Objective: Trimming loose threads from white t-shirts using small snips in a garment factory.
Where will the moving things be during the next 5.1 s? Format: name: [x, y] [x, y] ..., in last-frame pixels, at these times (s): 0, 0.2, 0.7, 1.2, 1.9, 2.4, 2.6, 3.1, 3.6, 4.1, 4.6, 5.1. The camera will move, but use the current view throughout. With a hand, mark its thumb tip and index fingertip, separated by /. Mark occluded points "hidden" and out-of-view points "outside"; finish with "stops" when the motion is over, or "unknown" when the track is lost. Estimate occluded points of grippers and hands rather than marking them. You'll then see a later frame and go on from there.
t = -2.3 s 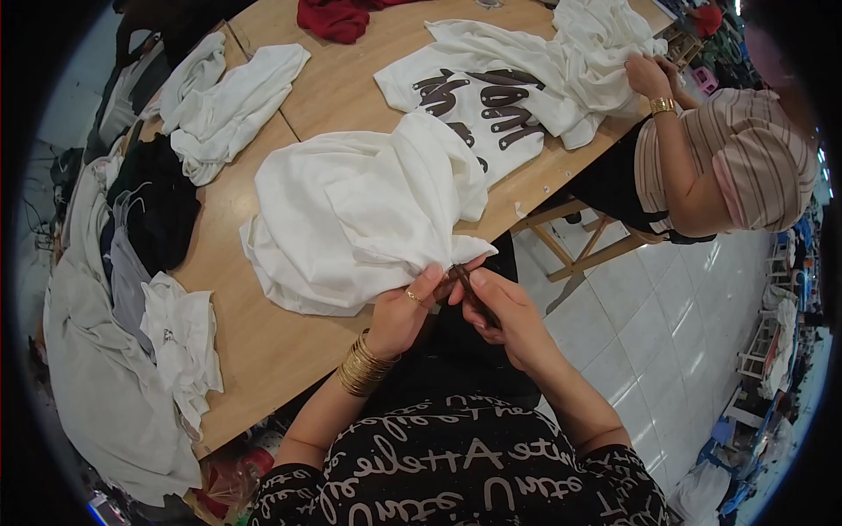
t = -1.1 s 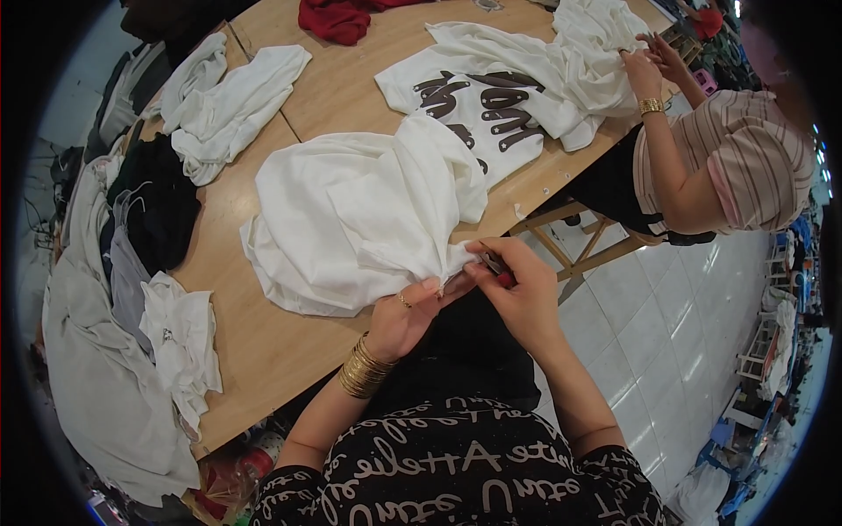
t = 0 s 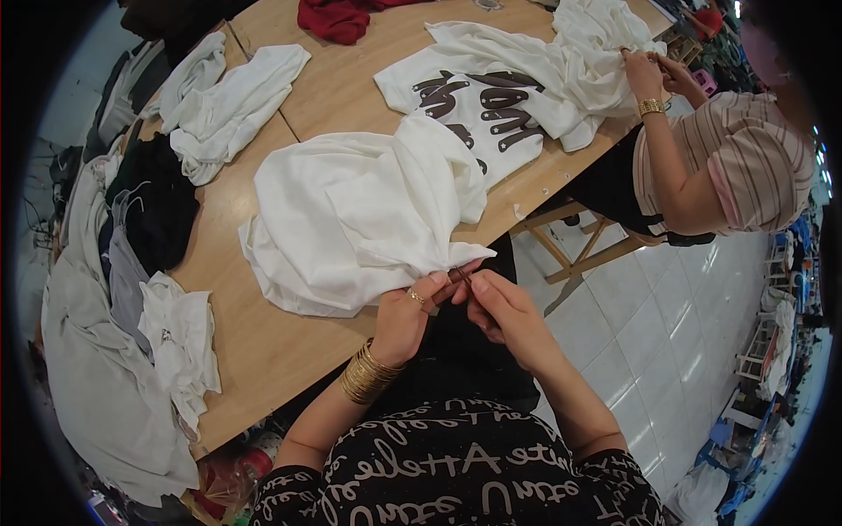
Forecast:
small thread snips: [474, 296] [472, 297] [470, 297] [472, 298] [470, 293] [465, 305] [463, 303] [463, 303] [496, 282] [522, 280] [473, 295] [471, 293]
left hand: [436, 272]/[458, 273] [434, 276]/[451, 267] [434, 278]/[450, 275] [437, 279]/[449, 280] [436, 288]/[445, 287] [423, 295]/[431, 288] [424, 296]/[434, 291] [430, 297]/[441, 291] [439, 294]/[468, 270] [434, 274]/[452, 277] [433, 285]/[449, 273] [434, 287]/[445, 269]
right hand: [478, 280]/[461, 303] [474, 279]/[459, 305] [473, 278]/[458, 306] [474, 277]/[460, 306] [473, 271]/[459, 301] [465, 289]/[455, 318] [465, 287]/[454, 316] [463, 281]/[449, 312] [485, 280]/[482, 265] [505, 274]/[507, 263] [483, 280]/[459, 304] [477, 278]/[460, 306]

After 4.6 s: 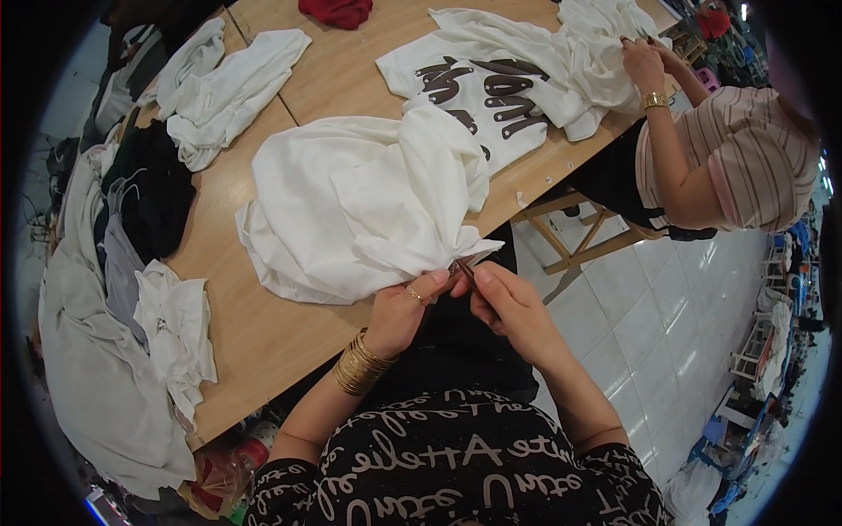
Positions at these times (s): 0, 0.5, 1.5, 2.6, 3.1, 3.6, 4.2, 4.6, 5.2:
small thread snips: [476, 283] [474, 281] [471, 286] [517, 270] [531, 258] [474, 282] stops
left hand: [434, 272]/[450, 260] [435, 274]/[446, 256] [435, 276]/[447, 272] [437, 253]/[470, 253] [442, 257]/[462, 236] [436, 258]/[460, 248] [439, 262]/[463, 250] [442, 262]/[466, 249] [440, 267]/[450, 270]
right hand: [486, 267]/[461, 292] [480, 265]/[462, 293] [472, 265]/[459, 292] [500, 261]/[505, 248] [506, 251]/[515, 238] [482, 262]/[463, 293] [479, 264]/[464, 296] [479, 263]/[462, 296] [470, 262]/[458, 292]

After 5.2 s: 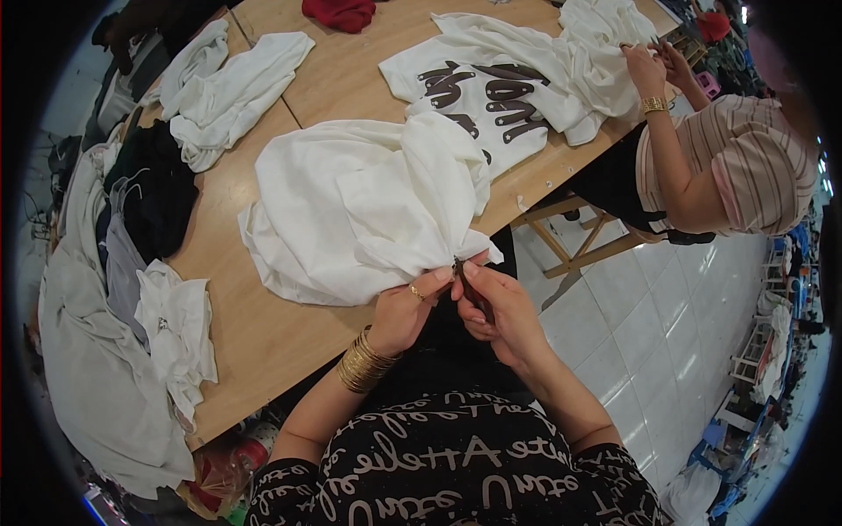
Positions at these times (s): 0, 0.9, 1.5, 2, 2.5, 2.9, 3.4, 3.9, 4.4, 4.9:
small thread snips: [472, 291] [469, 293] [465, 293] [502, 270] [492, 274] [512, 258] [478, 293] stops
left hand: [442, 269]/[451, 272] [424, 280]/[460, 251] [426, 290]/[439, 280] [424, 293]/[455, 248] [435, 257]/[455, 258] [438, 255]/[457, 238] [440, 261]/[463, 246] [441, 261]/[464, 246] [442, 270]/[466, 255] [436, 271]/[462, 248]
right hand: [471, 264]/[459, 294] [473, 270]/[456, 301] [465, 267]/[455, 300] [472, 265]/[478, 251] [485, 274]/[486, 255] [496, 258]/[496, 251] [483, 270]/[465, 301] [482, 269]/[464, 299] [475, 269]/[457, 299] [480, 275]/[463, 305]

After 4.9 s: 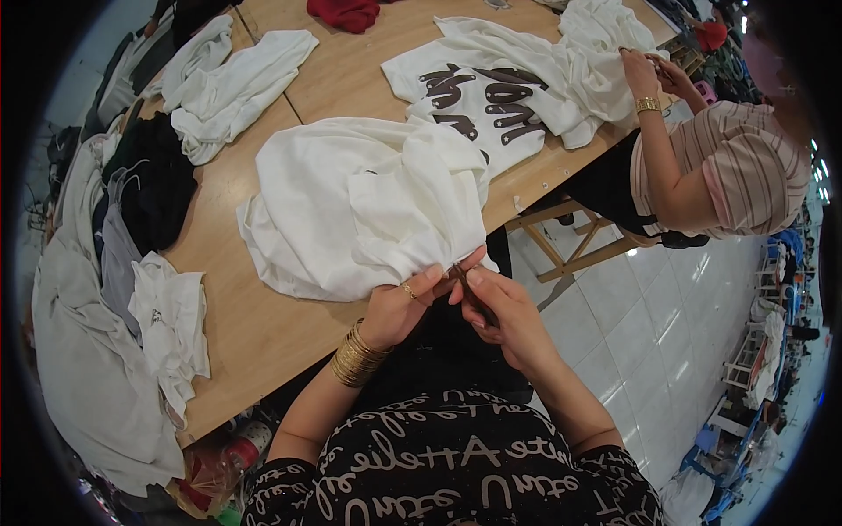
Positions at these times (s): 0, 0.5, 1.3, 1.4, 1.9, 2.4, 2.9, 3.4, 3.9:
small thread snips: [472, 293] [474, 294] [479, 290] [491, 279] [481, 295] [481, 296] [481, 298] [480, 298] [501, 285]
left hand: [435, 266]/[460, 244] [442, 266]/[465, 244] [446, 277]/[455, 261] [444, 277]/[455, 254] [445, 276]/[463, 246] [445, 274]/[462, 246] [444, 278]/[461, 247] stops
right hand: [478, 270]/[461, 300] [479, 269]/[460, 300] [482, 264]/[467, 294] [496, 258]/[476, 286] [487, 273]/[469, 304] unknown

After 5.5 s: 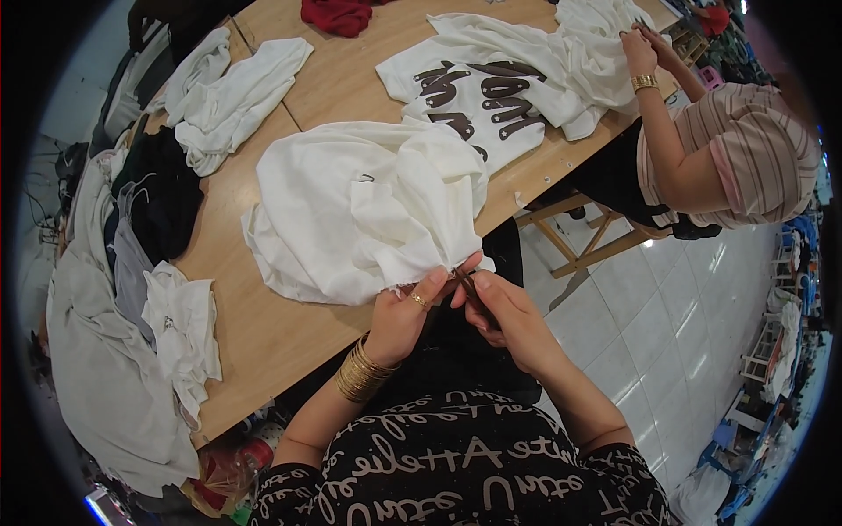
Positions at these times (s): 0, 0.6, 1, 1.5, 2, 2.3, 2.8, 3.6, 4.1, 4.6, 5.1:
small thread snips: [475, 297] [475, 297] [481, 298] [474, 302] [472, 300] [471, 300] [469, 300] [482, 287] [468, 299] [471, 296] [492, 277]
left hand: [437, 268]/[457, 254] [442, 272]/[462, 258] [435, 270]/[450, 241] [435, 271]/[451, 245] [435, 270]/[451, 245] [435, 270]/[449, 243] [433, 270]/[446, 242] [433, 274]/[445, 241] [429, 275]/[448, 241] stops
right hand: [484, 276]/[460, 303] [478, 273]/[458, 301] [481, 273]/[465, 304] [477, 276]/[458, 307] [474, 277]/[457, 307] [474, 276]/[455, 307] [473, 277]/[453, 306] [485, 263]/[464, 292] [473, 276]/[455, 305] [471, 272]/[456, 299] [471, 274]/[479, 255]

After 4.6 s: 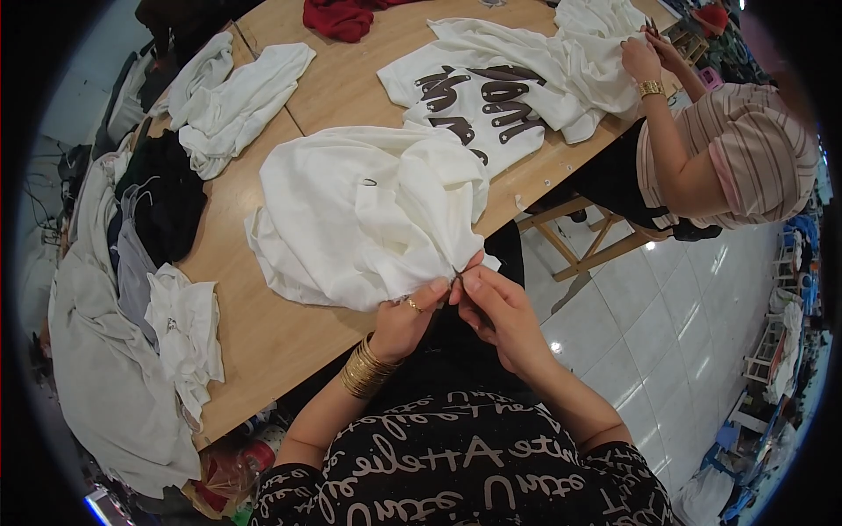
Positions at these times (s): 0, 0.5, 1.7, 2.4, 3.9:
small thread snips: [471, 297] [492, 279] [480, 304] [465, 307] [467, 302]
left hand: [438, 281]/[450, 256] [432, 283]/[450, 250] [429, 265]/[443, 242] [428, 264]/[444, 244] [428, 273]/[444, 245]
right hand: [471, 273]/[456, 300] [471, 276]/[479, 258] [494, 279]/[460, 297] [472, 284]/[445, 314] [474, 277]/[456, 308]

